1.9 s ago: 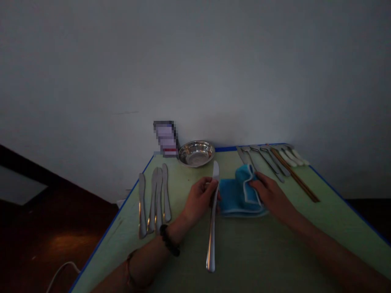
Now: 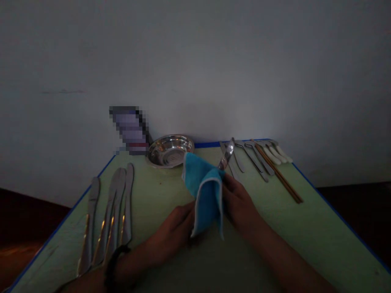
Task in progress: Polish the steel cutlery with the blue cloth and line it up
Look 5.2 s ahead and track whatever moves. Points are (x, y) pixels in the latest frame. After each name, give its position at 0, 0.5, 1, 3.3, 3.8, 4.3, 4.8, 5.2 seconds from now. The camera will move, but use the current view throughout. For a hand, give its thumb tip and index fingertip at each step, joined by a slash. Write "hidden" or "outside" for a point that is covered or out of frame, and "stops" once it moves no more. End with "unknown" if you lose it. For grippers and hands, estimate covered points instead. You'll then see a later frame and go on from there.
blue cloth: (205, 189) (217, 179) (216, 181) (217, 176) (208, 180) (212, 180) (217, 176) (211, 181)
steel table knife: (211, 186) (222, 177) (220, 178) (204, 199) (204, 204) (206, 203) (206, 203) (205, 207)
left hand: (203, 206)/(206, 226) (167, 175)/(175, 179) (178, 181)/(177, 185) (205, 204)/(200, 227) (206, 206)/(203, 224) (213, 221)/(207, 232) (209, 218)/(200, 236) (211, 222)/(204, 235)
right hand: (215, 181)/(210, 177) (226, 172)/(223, 173) (223, 173)/(221, 173) (223, 166)/(218, 172) (218, 164)/(211, 165) (220, 165)/(212, 169) (231, 159)/(215, 166) (224, 162)/(213, 170)

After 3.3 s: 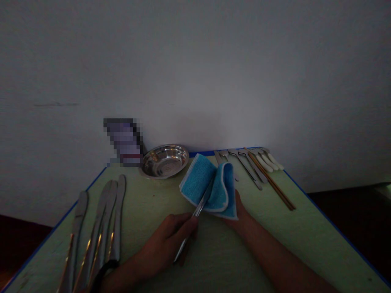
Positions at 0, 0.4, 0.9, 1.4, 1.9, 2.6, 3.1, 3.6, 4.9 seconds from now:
blue cloth: (211, 186) (202, 190) (206, 190) (212, 186) (205, 191) (201, 194) (210, 182) (206, 189) (192, 180)
steel table knife: (199, 210) (198, 215) (201, 215) (200, 215) (199, 219) (206, 204) (199, 214) (206, 210) (192, 203)
left hand: (199, 216)/(195, 240) (200, 218)/(197, 237) (207, 234)/(202, 246) (203, 230)/(195, 251) (205, 235)/(199, 249) (203, 236)/(198, 247) (192, 236)/(193, 245) (198, 225)/(196, 226) (193, 217)/(197, 207)
right hand: (217, 175)/(212, 182) (211, 174)/(205, 174) (214, 174)/(207, 179) (224, 168)/(209, 176) (218, 171)/(207, 179) (211, 177)/(205, 180) (223, 171)/(213, 172) (219, 174)/(212, 176) (200, 165)/(196, 170)

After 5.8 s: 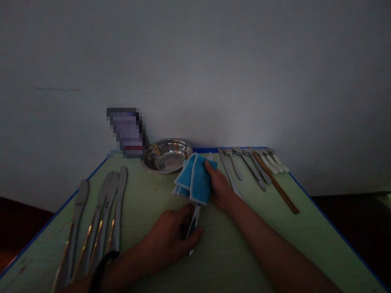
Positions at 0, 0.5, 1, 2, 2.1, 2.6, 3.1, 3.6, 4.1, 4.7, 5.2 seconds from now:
blue cloth: (195, 178) (195, 177) (197, 174) (203, 174) (204, 174) (208, 173) (206, 174) (195, 176) (193, 177) (203, 168) (192, 175)
steel table knife: (199, 204) (198, 205) (194, 202) (197, 201) (199, 201) (203, 207) (203, 212) (195, 216) (193, 203) (195, 202) (192, 201)
left hand: (201, 228)/(196, 229) (201, 227)/(196, 233) (195, 215)/(199, 216) (197, 210)/(199, 211) (198, 213)/(198, 215) (199, 229)/(195, 232) (204, 243)/(195, 241) (198, 225)/(190, 247) (198, 209)/(195, 237) (195, 211)/(183, 241) (198, 210)/(188, 235)
right hand: (205, 161)/(197, 166) (207, 160)/(199, 165) (212, 158)/(200, 161) (213, 158)/(204, 163) (213, 158)/(204, 166) (218, 158)/(209, 164) (215, 159)/(208, 166) (206, 162)/(201, 165) (206, 164)/(201, 171) (220, 159)/(209, 158) (206, 164)/(199, 169)

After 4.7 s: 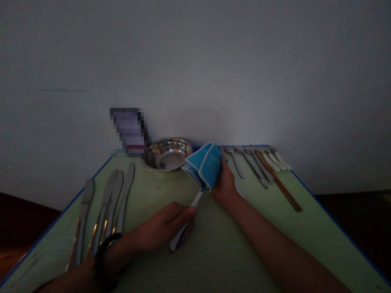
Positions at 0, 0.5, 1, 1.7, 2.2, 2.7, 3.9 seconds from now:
blue cloth: (205, 166) (194, 173) (207, 166) (197, 171) (211, 164) (209, 165) (205, 166)
steel table knife: (197, 199) (195, 198) (199, 208) (199, 188) (199, 194) (200, 198) (200, 189)
left hand: (198, 208)/(186, 236) (200, 207)/(191, 231) (201, 235)/(188, 252) (199, 199)/(198, 212) (193, 214)/(182, 234) (198, 216)/(186, 236) (196, 202)/(200, 212)
right hand: (221, 157)/(210, 156) (208, 162)/(201, 167) (220, 156)/(212, 159) (211, 161)/(206, 163) (225, 157)/(211, 154) (223, 156)/(213, 157) (219, 158)/(213, 160)

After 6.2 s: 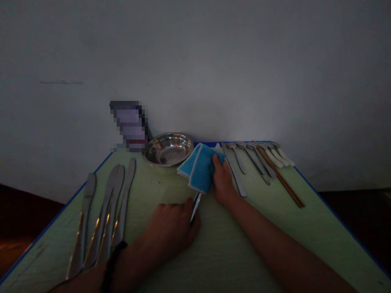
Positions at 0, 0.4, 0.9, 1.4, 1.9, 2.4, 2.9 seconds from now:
blue cloth: (199, 167) (206, 163) (210, 163) (195, 172) (213, 165) (207, 167) (225, 153)
left hand: (197, 213)/(191, 214) (196, 217)/(188, 221) (193, 223)/(188, 222) (193, 218)/(189, 218) (194, 227)/(187, 229) (191, 227)/(185, 229) (196, 228)/(193, 234)
right hand: (216, 155)/(211, 156) (224, 152)/(214, 153) (223, 152)/(214, 155) (209, 155)/(202, 159) (228, 153)/(212, 154) (222, 152)/(213, 162) (239, 138)/(226, 144)

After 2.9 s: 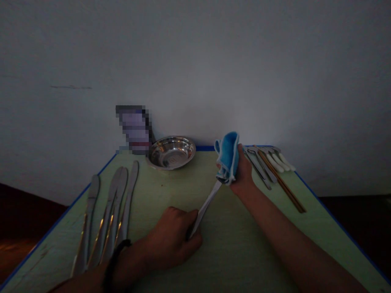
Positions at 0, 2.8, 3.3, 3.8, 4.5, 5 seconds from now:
blue cloth: (227, 157) (213, 170) (221, 207) (241, 236) (281, 208) (249, 223)
steel table knife: (210, 199) (205, 194) (210, 172) (212, 206) (210, 188) (218, 198)
left hand: (199, 231)/(196, 237) (201, 200)/(194, 227) (184, 194)/(194, 211) (188, 203)/(187, 221) (177, 184)/(175, 205) (194, 199)/(191, 219)
right hand: (241, 143)/(229, 148) (229, 151)/(211, 158) (199, 165)/(206, 185) (199, 222)/(211, 224) (246, 190)/(250, 195) (211, 213)/(227, 214)

